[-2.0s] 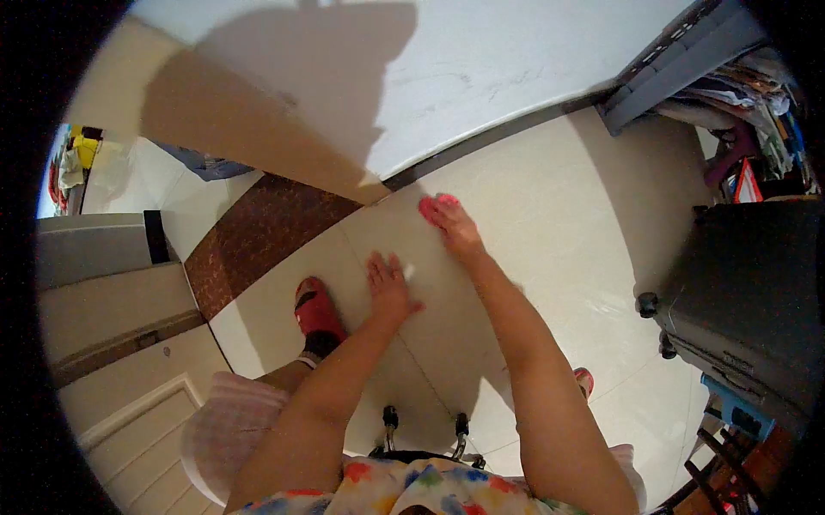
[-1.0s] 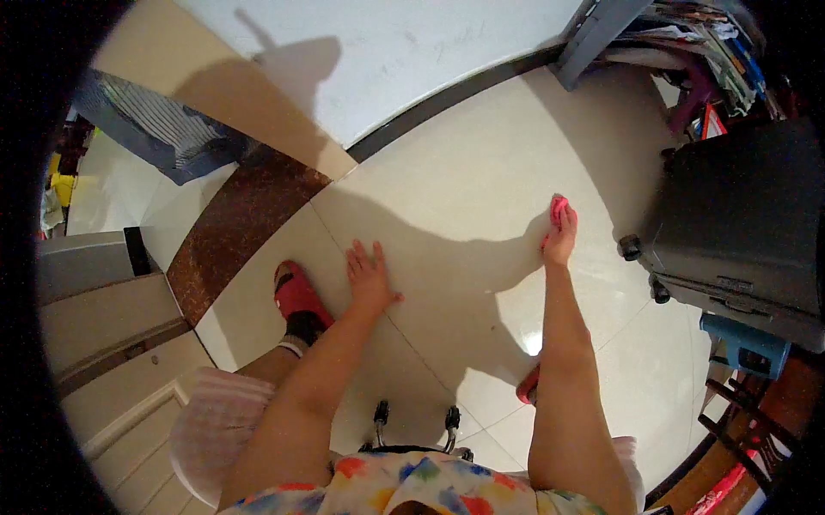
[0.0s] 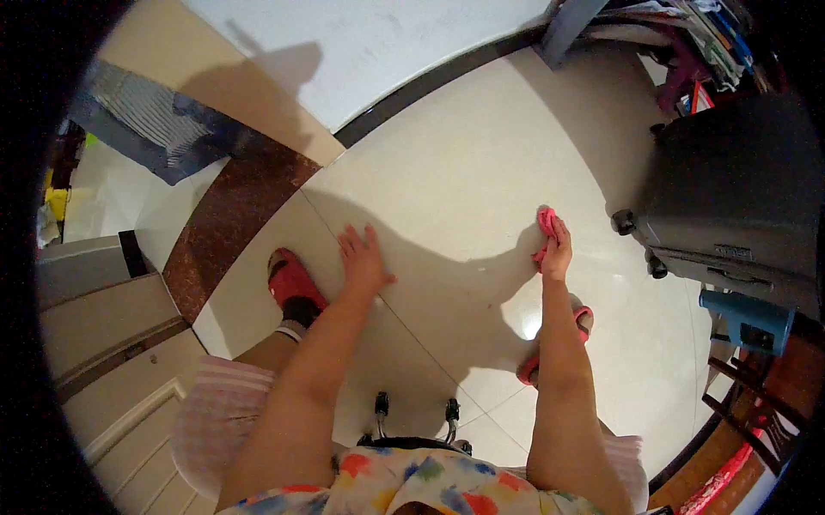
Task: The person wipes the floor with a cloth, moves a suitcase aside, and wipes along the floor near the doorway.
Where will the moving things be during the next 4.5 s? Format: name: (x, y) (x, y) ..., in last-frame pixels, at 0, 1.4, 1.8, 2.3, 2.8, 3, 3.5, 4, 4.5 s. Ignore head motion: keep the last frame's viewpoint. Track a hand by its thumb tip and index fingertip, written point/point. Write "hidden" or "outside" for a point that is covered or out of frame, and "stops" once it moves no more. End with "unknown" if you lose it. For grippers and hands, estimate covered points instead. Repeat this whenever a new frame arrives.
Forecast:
pink cloth: (547, 224) (527, 297) (443, 266) (453, 288) (528, 353) (531, 376) (471, 356) (437, 289) (395, 229)
left hand: (389, 279)/(366, 225) (406, 302)/(389, 251) (402, 305)/(388, 254) (381, 302)/(359, 270) (406, 358)/(367, 325) (398, 375)/(353, 343) (360, 375)/(320, 348) (341, 339)/(306, 316) (320, 317)/(277, 288)
right hand: (548, 235)/(552, 219) (527, 300)/(529, 289) (435, 281)/(441, 261) (454, 293)/(455, 268) (536, 364)/(535, 321) (539, 389)/(535, 345) (475, 365)/(466, 325) (436, 298)/(440, 272) (390, 234)/(394, 218)

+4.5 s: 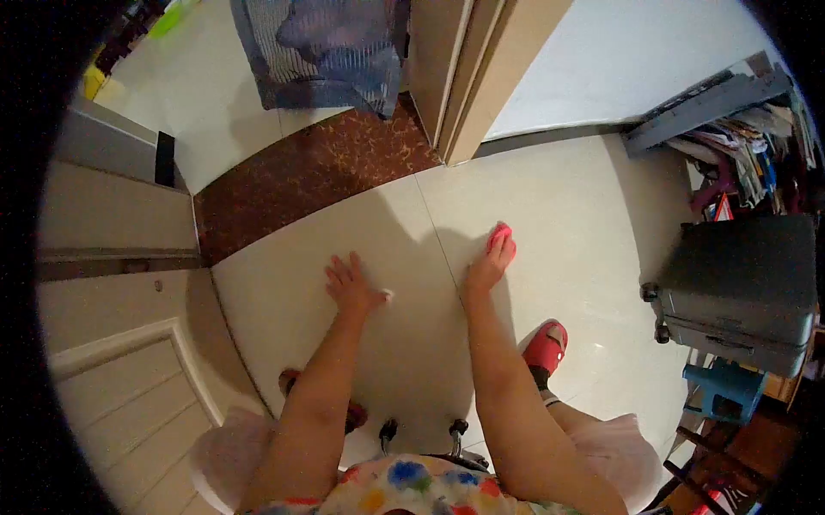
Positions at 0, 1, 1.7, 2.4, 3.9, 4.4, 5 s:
pink cloth: (500, 239) (403, 185) (426, 268) (464, 235) (394, 191) (288, 240) (342, 335)
left hand: (385, 297)/(350, 253) (385, 301)/(352, 256) (404, 323)/(372, 275) (403, 322)/(377, 274) (342, 335)/(303, 304) (341, 335)/(303, 305) (327, 339)/(298, 319)
right hand: (495, 243)/(502, 230) (400, 192)/(400, 177) (435, 274)/(428, 259) (464, 255)/(460, 234) (392, 196)/(394, 182) (292, 246)/(283, 238) (344, 334)/(330, 328)

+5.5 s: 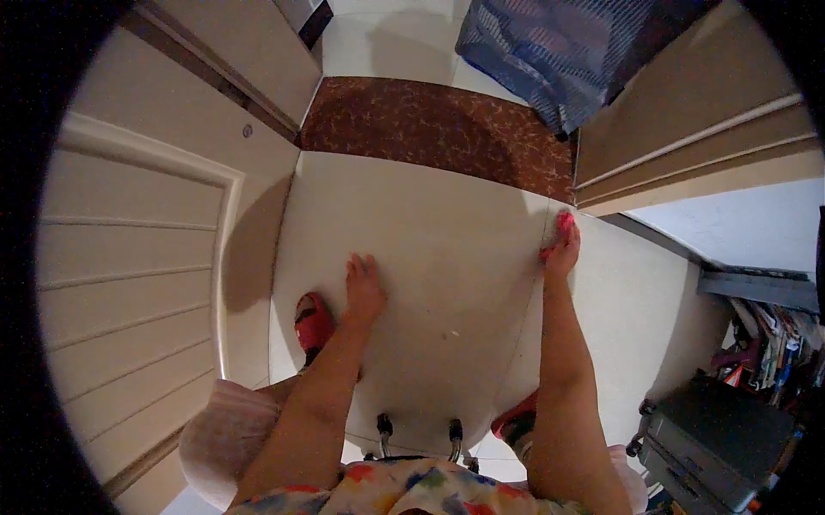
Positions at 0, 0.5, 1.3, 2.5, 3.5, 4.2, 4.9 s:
pink cloth: (565, 228) (448, 185) (406, 305) (480, 375) (508, 233) (402, 215) (351, 185)
left hand: (378, 291)/(368, 257) (381, 286)/(371, 258) (383, 309)/(372, 287) (376, 418)/(348, 397) (371, 347)/(321, 325) stops
right hand: (569, 227)/(569, 214) (450, 200)/(440, 179) (408, 314)/(400, 303) (475, 371)/(467, 347) (511, 236)/(514, 218) (402, 219)/(396, 203) (362, 197)/(339, 180)

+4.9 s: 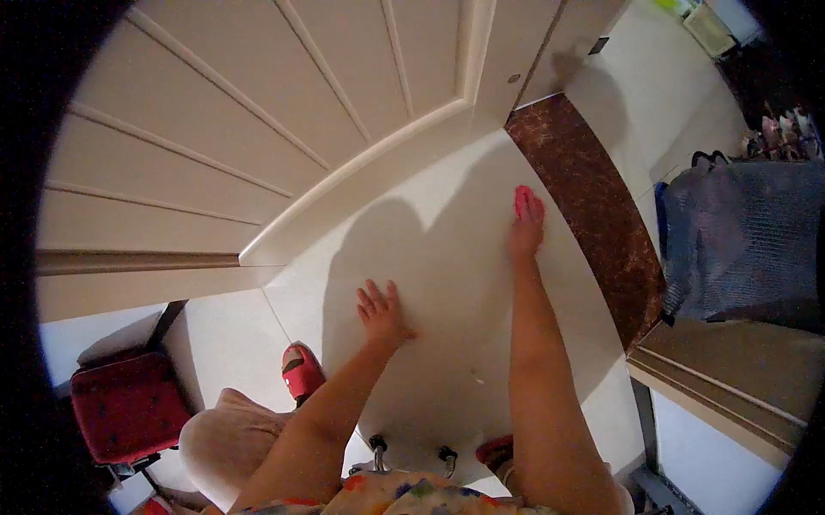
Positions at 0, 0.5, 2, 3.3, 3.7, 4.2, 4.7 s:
pink cloth: (525, 202) (429, 245) (500, 142) (370, 272) (494, 268) (514, 282) (414, 274)
left hand: (413, 337)/(389, 283) (416, 338)/(388, 285) (408, 313)/(377, 262) (393, 341)/(350, 302) unknown
right hand: (520, 218)/(522, 190) (432, 262)/(417, 241) (496, 157)/(498, 133) (384, 285)/(366, 273) (501, 279)/(498, 257) (507, 296)/(514, 274) (413, 292)/(408, 268)

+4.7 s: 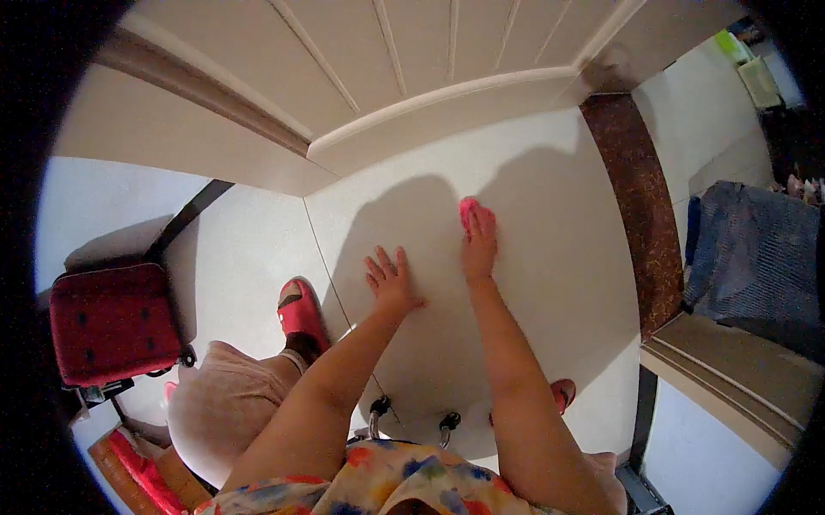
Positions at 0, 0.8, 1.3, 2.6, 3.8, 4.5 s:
pink cloth: (474, 215) (578, 293) (536, 288) (497, 351) (470, 496) (539, 420)
right hand: (469, 234)/(471, 208) (578, 303)/(587, 284) (527, 299)/(536, 280) (500, 358)/(508, 329) outside/(557, 497) (573, 467)/(577, 443)

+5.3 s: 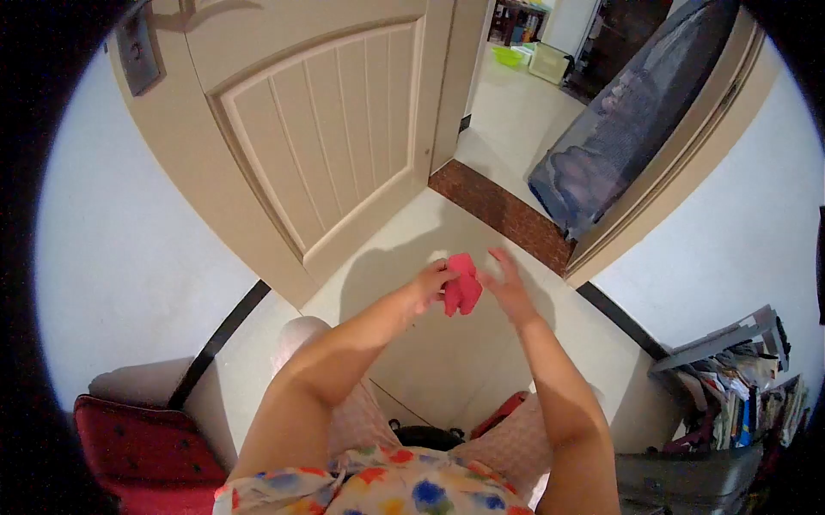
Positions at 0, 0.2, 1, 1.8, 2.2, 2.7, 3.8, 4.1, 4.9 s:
pink cloth: (462, 283) (474, 281) (553, 353) (499, 329) (480, 314) (548, 336) (525, 346) (490, 339) (448, 298)
left hand: (458, 270)/(462, 268) (465, 262)/(474, 265) (408, 351)/(393, 321) (398, 357)/(380, 319) (398, 357)/(381, 318) (396, 357)/(379, 318) (399, 358)/(381, 319) (399, 357)/(381, 320) (391, 357)/(374, 325)
right hand: (483, 273)/(494, 251) (472, 274)/(476, 253) (556, 344)/(556, 341) (489, 335)/(497, 321) (477, 325)/(478, 311) (542, 339)/(551, 328) (519, 348)/(525, 339) (482, 348)/(487, 334) (452, 297)/(450, 292)

